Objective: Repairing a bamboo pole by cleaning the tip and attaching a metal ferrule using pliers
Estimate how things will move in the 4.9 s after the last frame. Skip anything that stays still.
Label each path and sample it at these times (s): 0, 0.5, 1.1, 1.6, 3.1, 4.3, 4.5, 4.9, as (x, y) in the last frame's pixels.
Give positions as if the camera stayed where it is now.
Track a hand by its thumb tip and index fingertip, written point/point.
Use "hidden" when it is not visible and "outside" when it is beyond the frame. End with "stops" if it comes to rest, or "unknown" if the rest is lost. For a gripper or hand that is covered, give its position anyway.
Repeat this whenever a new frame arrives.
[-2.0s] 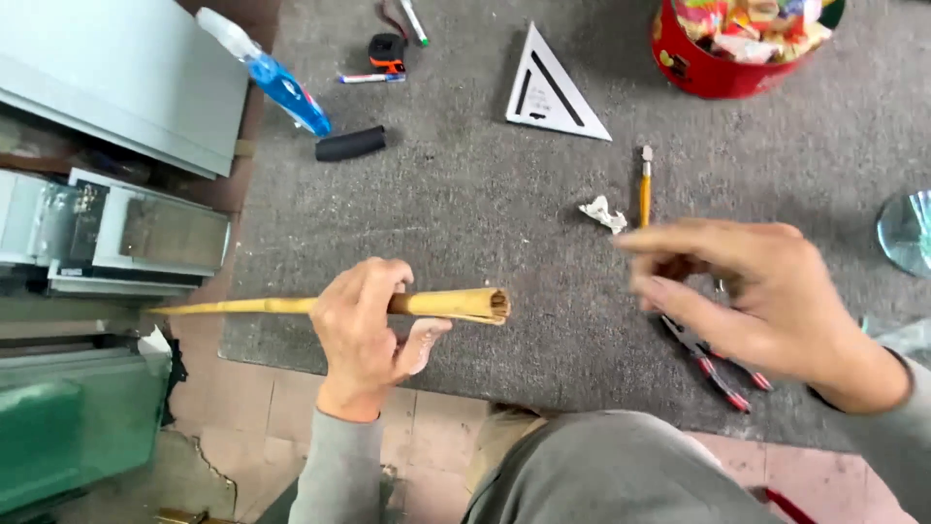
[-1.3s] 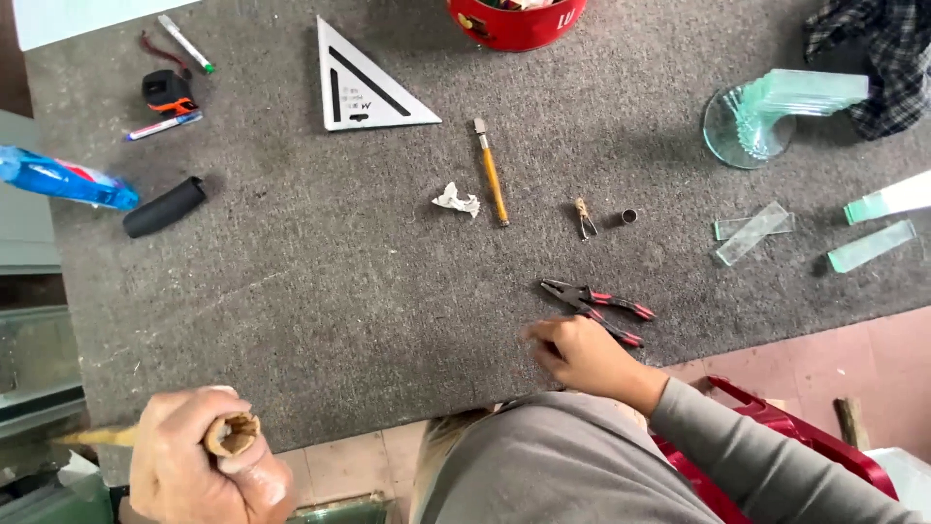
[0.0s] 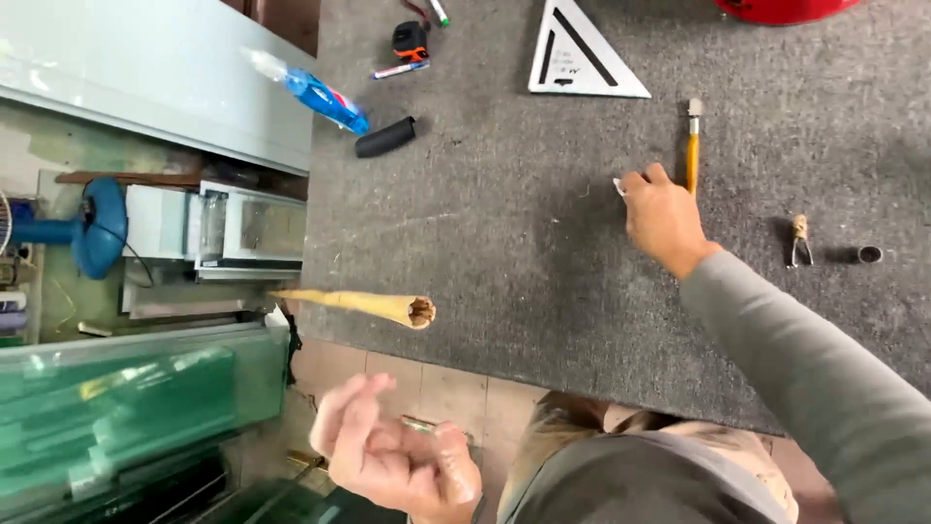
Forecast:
long yellow bamboo pole: (349, 301) (349, 301) (349, 301) (332, 300) (316, 302) (320, 296) stops
crumpled white paper scrap: (620, 186) (551, 355) (487, 316) (435, 312) (433, 296) stops
left hand: (443, 429)/(372, 403) (552, 374)/(541, 350) (419, 377)/(375, 351) (386, 347)/(419, 291) (392, 331)/(409, 293) (419, 307)/(420, 287) (399, 311)/(411, 295) (413, 315)/(411, 302)
right hand: (638, 203)/(630, 192) (563, 349)/(558, 346) (524, 308)/(483, 302) (434, 313)/(424, 296) (463, 285)/(441, 288) (438, 297)/(461, 279) (435, 292)/(445, 280) (419, 317)/(426, 306)

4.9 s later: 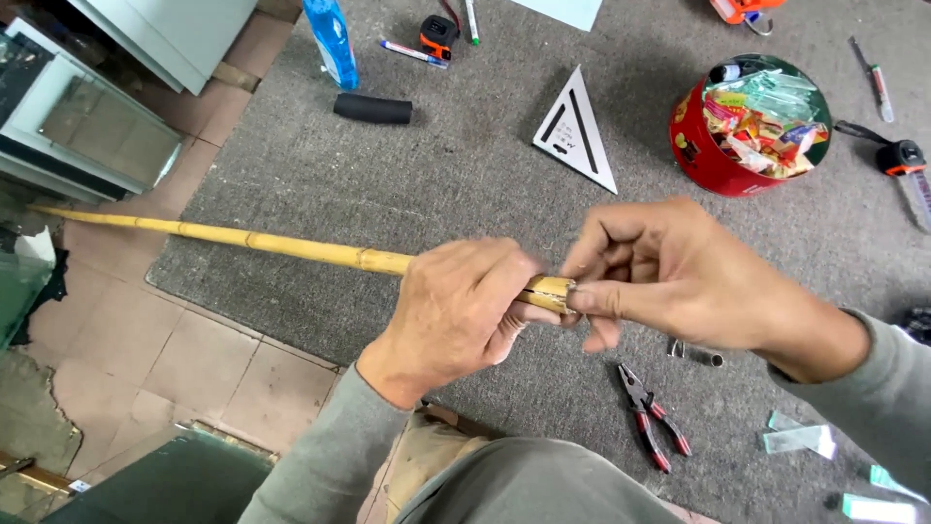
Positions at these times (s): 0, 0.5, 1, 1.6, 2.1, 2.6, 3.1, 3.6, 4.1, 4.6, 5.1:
long yellow bamboo pole: (298, 249) (409, 251) (416, 245) (378, 262) (373, 257) (387, 253) (451, 251) (431, 243) (422, 239) (397, 223) (395, 210)
crumpled white paper scrap: (577, 291) (578, 295) (571, 285) (575, 296) (560, 288) (547, 282) (535, 275) (563, 277) hidden hidden hidden
short metal ferrule: (708, 357) (708, 357) (708, 357) (708, 357) (712, 357) (716, 358) (720, 358) (605, 313) (562, 289) (587, 289) (586, 297)
left hand: (561, 305)/(526, 289) (576, 315)/(566, 267) (582, 309)/(558, 270) (566, 318)/(541, 282) (570, 319)/(533, 299) (557, 308)/(530, 283) (551, 290)/(535, 248) (569, 278)/(557, 270) (586, 279)/(568, 272) (613, 268)/(567, 296) (597, 274)/(579, 283)
right hand: (567, 309)/(569, 300) (731, 274)/(723, 256) (713, 363)/(726, 350) (591, 298)/(584, 298) (571, 314)/(587, 303) (582, 305)/(592, 285) (714, 363)/(735, 344) (626, 323)/(642, 296) (580, 306)/(596, 276) (611, 305)/(621, 277) (616, 305)/(608, 279)

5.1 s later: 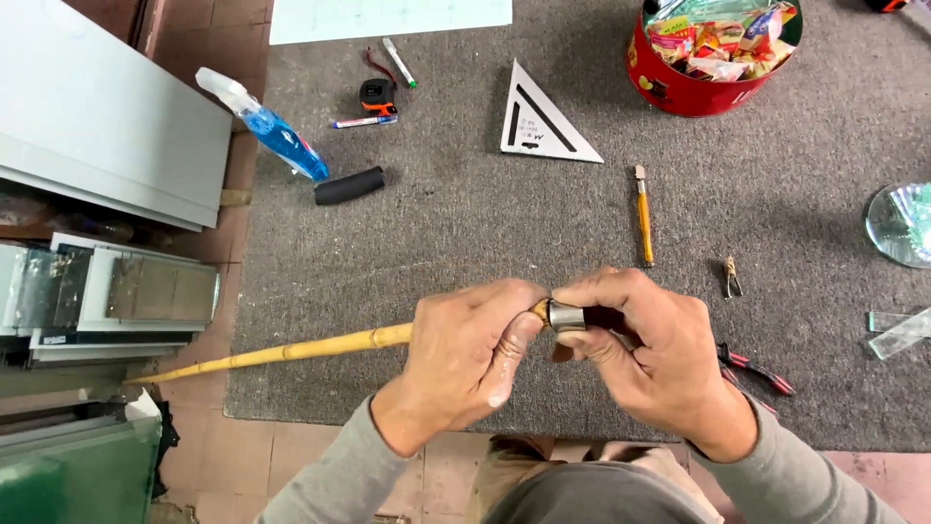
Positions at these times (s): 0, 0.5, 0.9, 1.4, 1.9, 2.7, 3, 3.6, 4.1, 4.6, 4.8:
long yellow bamboo pole: (323, 348) (324, 355) (307, 334) (428, 328) (540, 342) (541, 338) (500, 347) (528, 339) stops
short metal ferrule: (566, 314) (569, 323) (567, 314) (555, 316) (577, 345) (577, 349) (570, 352) (559, 342) (617, 374) (688, 370) (646, 364)
left hand: (533, 319)/(538, 319) (545, 314)/(523, 339) (533, 316)/(537, 319) (525, 309)/(511, 362) (542, 332)/(520, 369) (540, 317)/(513, 356) (543, 330)/(517, 363) (538, 314)/(502, 364) (540, 331)/(524, 377) (532, 329)/(539, 362) (535, 330)/(538, 364)
right hand: (575, 332)/(565, 302) (575, 329)/(565, 302) (567, 323)/(568, 304) (548, 335)/(547, 313) (567, 346)/(563, 332) (565, 353)/(575, 331) (558, 360)/(565, 336) (548, 352)/(559, 336) (583, 371)/(619, 352) (711, 388)/(647, 332) (618, 376)/(619, 333)

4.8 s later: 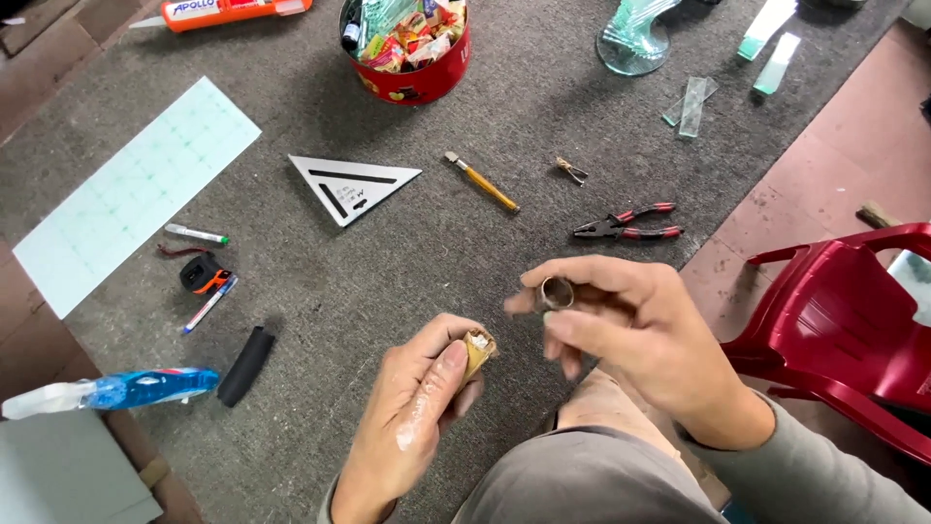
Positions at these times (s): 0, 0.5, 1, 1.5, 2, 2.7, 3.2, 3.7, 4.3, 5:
long yellow bamboo pole: (476, 354) (474, 349) (482, 347) outside (343, 495) (360, 486) (325, 506) outside outside (319, 523)
short metal ferrule: (557, 293) (505, 342) (516, 339) (524, 342) (523, 339) (526, 338) (522, 332) (522, 327) (542, 342) (526, 338)
left hand: (466, 345)/(496, 363) (466, 346)/(476, 363) (479, 353)/(472, 371) (493, 362)/(473, 383) (487, 360)/(462, 389) (497, 358)/(478, 392) (491, 341)/(475, 373) (489, 335)/(471, 362) (508, 351)/(490, 376) (507, 359)/(499, 370)
right hand: (551, 317)/(526, 286) (501, 356)/(500, 329) (509, 372)/(512, 333) (524, 367)/(518, 329) (530, 349)/(521, 325) (531, 349)/(519, 329) (526, 335)/(517, 324) (526, 333)/(518, 325) (547, 345)/(540, 337) (534, 332)/(521, 336)

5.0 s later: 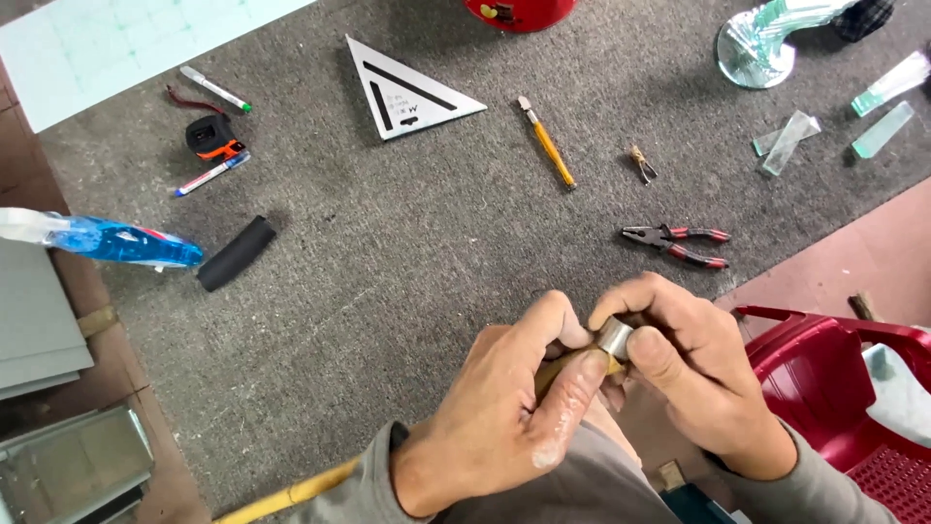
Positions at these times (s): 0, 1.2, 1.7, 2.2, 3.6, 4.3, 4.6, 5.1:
long yellow bamboo pole: (335, 476) (399, 453) (404, 463) (402, 451) (337, 462) (365, 451) (381, 444) (399, 437)
short metal ferrule: (615, 339) (606, 316) (609, 321) (603, 316) (610, 313) (613, 316) (614, 319) (597, 304)
left hand: (600, 360)/(578, 365) (583, 342)/(578, 303) (597, 347)/(576, 346) (593, 337)/(566, 356) (602, 340)/(560, 334) (626, 342)/(568, 329) (639, 329)/(600, 285) (634, 329)/(571, 309)
right hand: (641, 339)/(599, 332) (631, 333)/(606, 314) (634, 337)/(609, 314) (624, 330)/(606, 310) (634, 310)/(591, 297) (631, 309)/(592, 298) (630, 307)/(584, 297) (693, 278)/(690, 228)

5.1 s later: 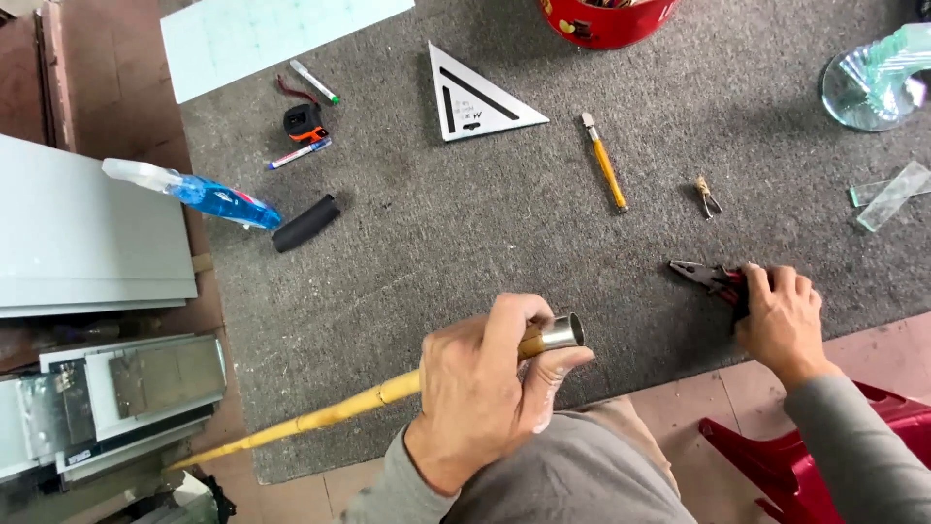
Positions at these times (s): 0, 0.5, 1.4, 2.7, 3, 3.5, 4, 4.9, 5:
long yellow bamboo pole: (356, 405) (361, 411) (357, 413) (449, 375) (458, 373) (463, 380) (469, 381) (488, 364) (509, 366)
short metal ferrule: (561, 332) (563, 340) (566, 346) (569, 343) (574, 345) (577, 351) (584, 353) (567, 347) (568, 347)
red and black pliers: (730, 284) (662, 360) (706, 319) (727, 370) (739, 396) (738, 413) (726, 401) (652, 346) (633, 338)
left hand: (586, 361)/(541, 331) (585, 360)/(533, 328) (534, 357)/(523, 348) (536, 347)/(591, 351) (540, 348)/(587, 343) (546, 353)/(581, 346) (547, 356)/(584, 345) (505, 346)/(501, 389) (519, 345)/(504, 382)
right hand: (747, 333)/(753, 278) (638, 393)/(637, 366) (607, 363)/(606, 333) (665, 407)/(658, 354) (659, 420)/(644, 409) (626, 449)/(619, 429) (609, 431)/(619, 431) (575, 368)/(580, 358) (568, 356)/(582, 358)

